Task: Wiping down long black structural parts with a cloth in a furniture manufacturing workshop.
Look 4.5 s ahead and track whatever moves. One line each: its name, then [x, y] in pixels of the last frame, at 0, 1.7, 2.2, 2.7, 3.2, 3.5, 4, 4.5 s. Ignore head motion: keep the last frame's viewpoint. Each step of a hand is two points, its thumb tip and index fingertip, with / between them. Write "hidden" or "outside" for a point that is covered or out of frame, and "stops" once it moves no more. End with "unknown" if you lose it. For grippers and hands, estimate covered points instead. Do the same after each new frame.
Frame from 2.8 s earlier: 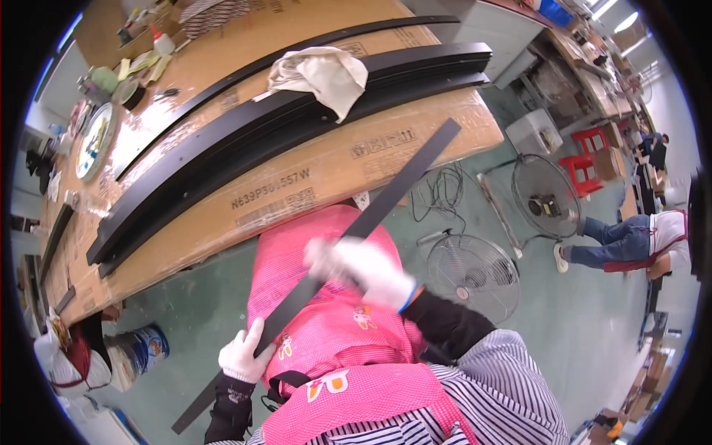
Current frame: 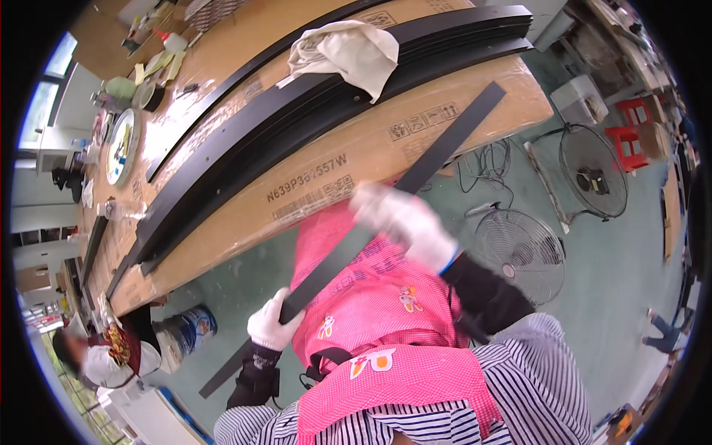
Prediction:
long black strip: [356, 241] [397, 218] [380, 215] [394, 169] [399, 192] [421, 195] [465, 190] [476, 192]
small metal scraper blade: hidden hidden hidden hidden [354, 213] [367, 223] [401, 227] [443, 198]
left hand: [304, 313]/[284, 287] [303, 320]/[314, 322] [278, 323]/[295, 346] [291, 301]/[306, 319] [332, 264]/[330, 281] [364, 253]/[359, 264] [400, 247]/[401, 228] [390, 271]/[382, 261]
right hand: [390, 207]/[369, 204] [444, 207]/[443, 199] [481, 100]/[459, 97] [477, 157]/[461, 154] [367, 227]/[355, 228] [376, 239]/[365, 246] [405, 241]/[394, 249] [446, 213]/[425, 219]

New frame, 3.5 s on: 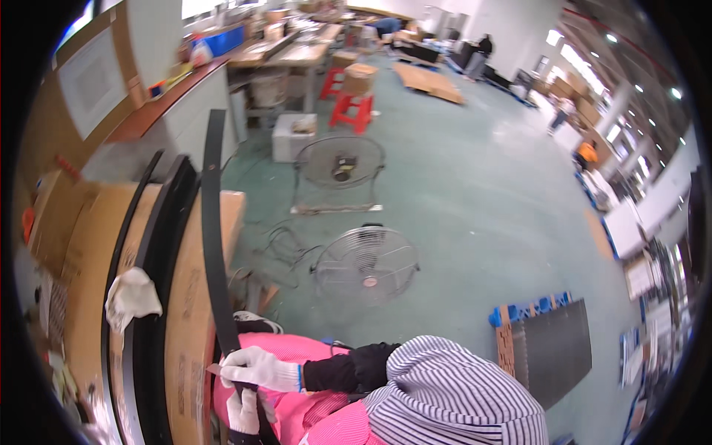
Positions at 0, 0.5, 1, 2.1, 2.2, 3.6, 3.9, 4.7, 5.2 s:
long black strip: [226, 328] [231, 300] [239, 296] [254, 298] [254, 296] [133, 359] [110, 332] [104, 298] [112, 271]
small metal scraper blade: [215, 369] [224, 354] [223, 319] [254, 230] [256, 224] [103, 270] [102, 257] [145, 278] [176, 290]
left hand: [246, 386]/[259, 395] [255, 363]/[252, 354] [268, 379]/[266, 380] outside outside [154, 443]/[126, 435] [121, 418]/[103, 409] [119, 415]/[105, 404] [186, 403]/[174, 383]
right hand: [226, 372]/[231, 381] [232, 357]/[239, 366] [231, 323]/[232, 337] [261, 235]/[254, 245] [264, 229]/[258, 241] [111, 269]/[108, 268] [107, 257]/[108, 264] [187, 295]/[190, 293] [181, 295]/[188, 294]

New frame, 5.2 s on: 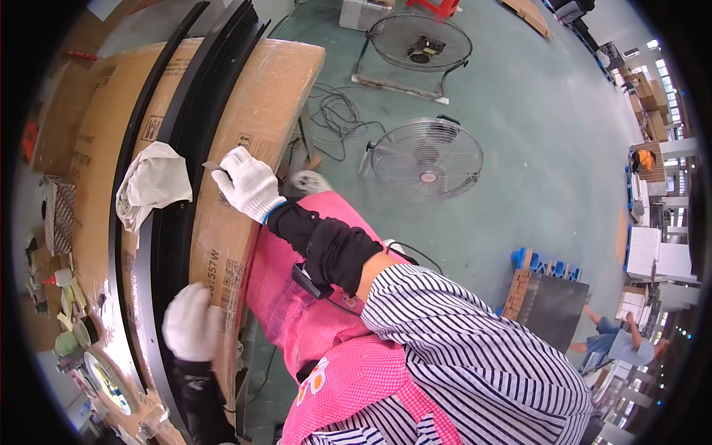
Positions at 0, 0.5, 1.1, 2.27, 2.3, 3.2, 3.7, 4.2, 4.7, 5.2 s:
long black strip: [146, 228] [146, 228] [146, 228] [146, 228] [146, 228] [146, 228] [146, 228] [146, 228] [146, 228] [152, 255]
small metal scraper blade: [210, 166] [211, 166] [209, 170] [208, 177] [209, 177] [208, 180] [207, 181] [211, 174] stops
left hand: [211, 310]/[198, 287] [241, 312]/[229, 286] [242, 311]/[228, 286] [239, 312]/[227, 285] [239, 313]/[227, 285] [239, 312]/[226, 284] [238, 311]/[224, 284] [243, 307]/[224, 283] [203, 305]/[181, 297] [161, 306]/[145, 306]
right hand: [217, 172]/[227, 170] [216, 174]/[226, 170] [215, 178]/[225, 174] [214, 185]/[224, 178] [214, 185]/[223, 179] [214, 186]/[223, 180] [212, 189]/[223, 181] [214, 181]/[222, 177] [219, 171]/[226, 169] [220, 173]/[227, 169]

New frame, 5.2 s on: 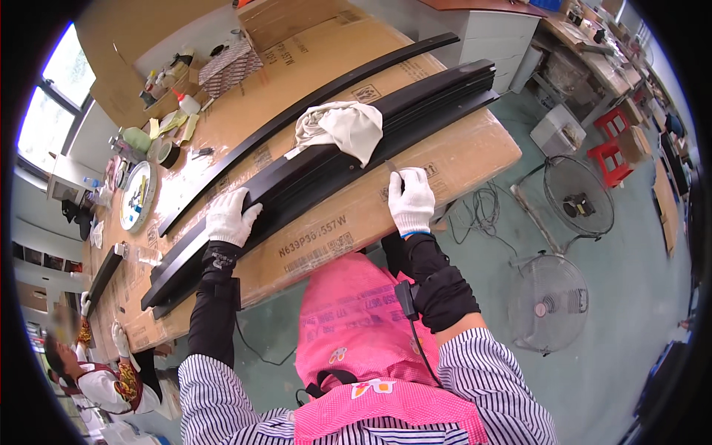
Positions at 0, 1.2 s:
long black strip: [291, 170] [332, 195]
left hand: [258, 206]/[245, 192] [279, 236]/[270, 215]
right hand: [395, 173]/[401, 175] [324, 120]/[331, 105]

